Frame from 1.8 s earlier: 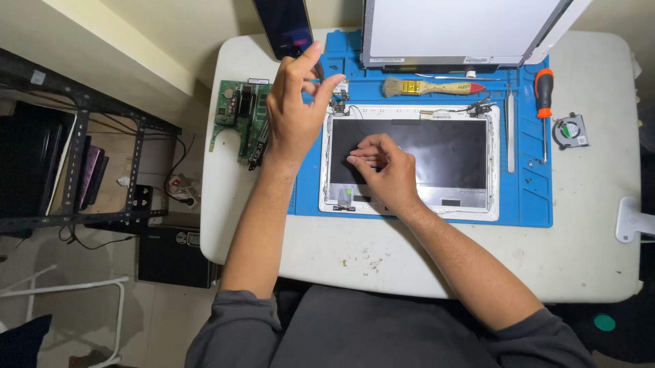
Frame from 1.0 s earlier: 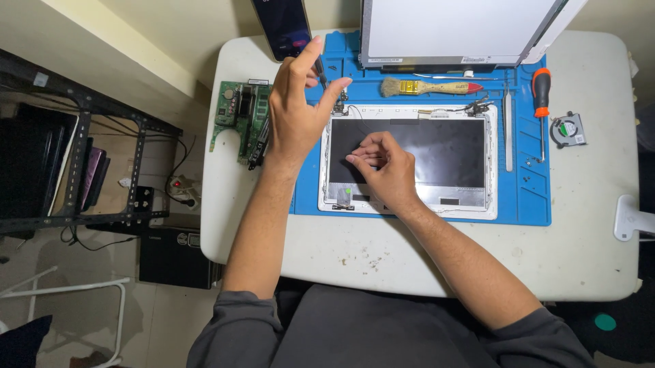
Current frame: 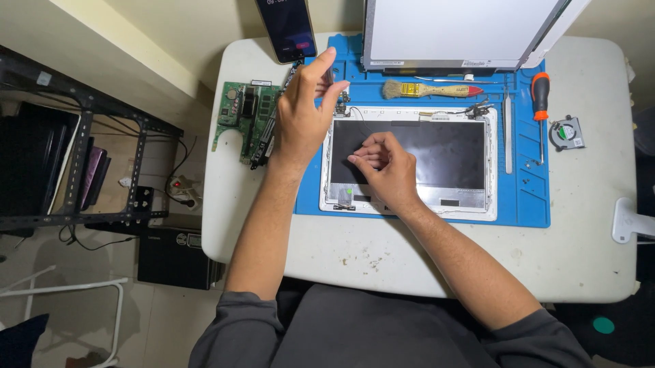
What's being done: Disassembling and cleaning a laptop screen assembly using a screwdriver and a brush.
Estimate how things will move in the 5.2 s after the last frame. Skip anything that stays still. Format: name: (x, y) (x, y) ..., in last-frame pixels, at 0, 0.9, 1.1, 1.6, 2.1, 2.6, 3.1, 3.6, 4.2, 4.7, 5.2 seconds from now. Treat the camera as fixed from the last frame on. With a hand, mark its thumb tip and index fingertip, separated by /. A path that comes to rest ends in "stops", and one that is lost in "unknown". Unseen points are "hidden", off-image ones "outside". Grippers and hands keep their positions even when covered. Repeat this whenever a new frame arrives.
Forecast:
black precision screwdriver with blue cap: (330, 78) (315, 80) (300, 102) (298, 125) (289, 131) (288, 138) (290, 138) (291, 139) (293, 139) (285, 139) (325, 111)
left hand: (344, 83)/(330, 57) (331, 82)/(309, 61) (297, 92)/(253, 69) (292, 115)/(246, 94) (269, 118)/(231, 114) (271, 123)/(233, 119) (272, 121)/(237, 118) (274, 123)/(237, 120) (277, 122)/(240, 120) (271, 123)/(231, 120) (307, 102)/(271, 87)
right hand: (349, 159)/(366, 148) (351, 158)/(367, 148) (355, 157)/(371, 145) (353, 158)/(370, 140) (372, 158)/(387, 156) (573, 182)/(576, 192) (559, 199)/(552, 201) (538, 191)/(556, 199) (536, 200)/(543, 200) (531, 201)/(551, 201) (502, 146)/(496, 144)

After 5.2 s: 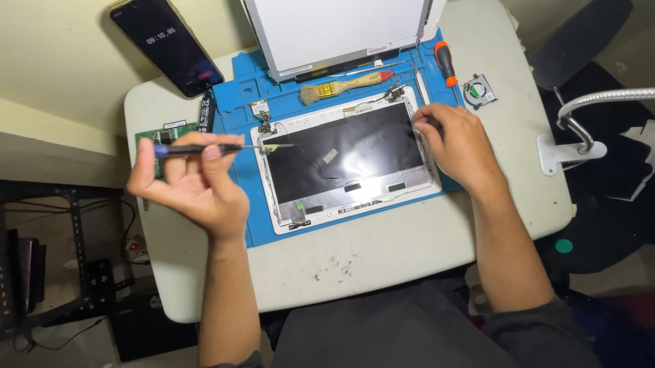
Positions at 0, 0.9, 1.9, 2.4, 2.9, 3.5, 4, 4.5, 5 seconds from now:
black precision screwdriver with blue cap: (226, 148) (389, 62) (396, 59) (395, 58) (395, 56) (417, 56) (417, 51) stops
left hand: (204, 145)/(154, 145) (387, 62)/(385, 30) (395, 61)/(402, 26) (395, 60)/(401, 24) (395, 59)/(403, 24) (409, 66)/(435, 28) (404, 60)/(431, 23) (432, 56)/(439, 18) (419, 59)/(437, 22)
right hand: (421, 124)/(415, 123) (405, 119)/(400, 103) (406, 118)/(393, 102) (407, 118)/(393, 101) (406, 118)/(391, 100) (406, 119)/(393, 104) (406, 119)/(393, 111) (399, 115)/(403, 105) (399, 111)/(407, 91)

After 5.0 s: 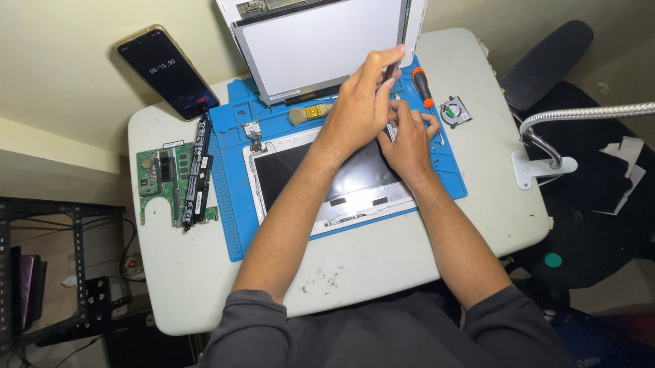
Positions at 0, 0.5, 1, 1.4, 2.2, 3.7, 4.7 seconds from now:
black precision screwdriver with blue cap: (390, 74) (391, 81) hidden hidden (383, 71) (375, 80) (365, 74)
left hand: (389, 83)/(402, 52) (398, 87)/(401, 56) (403, 90)/(399, 56) (398, 84)/(398, 53) (380, 80)/(394, 47) (384, 81)/(386, 48) (379, 76)/(363, 46)
right hand: (380, 129)/(386, 111) (377, 125)/(387, 108) (389, 118)/(388, 108) (390, 122)/(389, 103) (377, 125)/(387, 102) stops

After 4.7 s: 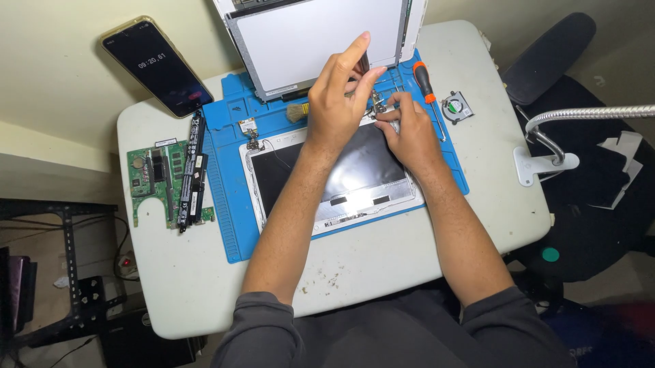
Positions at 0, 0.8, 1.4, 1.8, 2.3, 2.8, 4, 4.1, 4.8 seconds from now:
black precision screwdriver with blue cap: (366, 70) (368, 69) (375, 72) (376, 72) (388, 71) (390, 63) (399, 74) (402, 69) (397, 67)
left hand: (381, 71)/(365, 39) (378, 71)/(366, 40) (382, 74)/(376, 45) (383, 74)/(380, 46) (386, 79)/(396, 46) (392, 68)/(399, 36) (420, 82)/(415, 41) (397, 76)/(415, 42) (411, 77)/(410, 36)
right hand: (379, 124)/(390, 107) (387, 122)/(408, 107) (395, 116)/(400, 109) (393, 118)/(399, 111) (392, 119)/(397, 112) (386, 120)/(396, 110) stops

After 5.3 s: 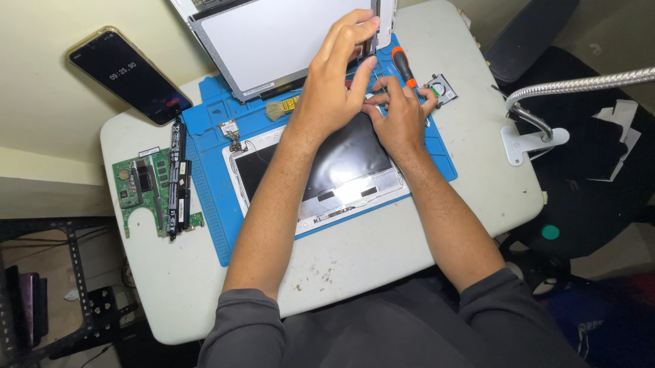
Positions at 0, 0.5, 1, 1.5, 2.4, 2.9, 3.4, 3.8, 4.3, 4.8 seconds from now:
black precision screwdriver with blue cap: (367, 52) (369, 56) (355, 56) (353, 56) (356, 54) (360, 59) (362, 59) (364, 57) (365, 54) (372, 51)
left hand: (369, 58)/(378, 25) (367, 64)/(379, 25) (369, 59)/(354, 27) (368, 61)/(352, 25) (362, 59)/(358, 25) (366, 62)/(366, 34) (363, 64)/(371, 31) (364, 62)/(371, 28) (378, 56)/(372, 22) (390, 57)/(383, 18)

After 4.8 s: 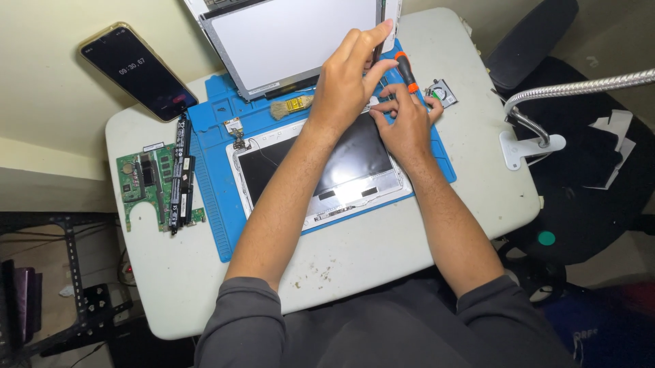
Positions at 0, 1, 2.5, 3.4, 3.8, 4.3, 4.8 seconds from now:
black precision screwdriver with blue cap: (378, 55) (372, 51) (367, 59) (378, 60) (379, 51) (375, 60) (358, 62)
left hand: (395, 62)/(390, 24) (373, 60)/(382, 22) (379, 62)/(373, 30) (380, 67)/(392, 33) (376, 62)/(392, 16) (391, 65)/(387, 28) (376, 63)/(359, 34)

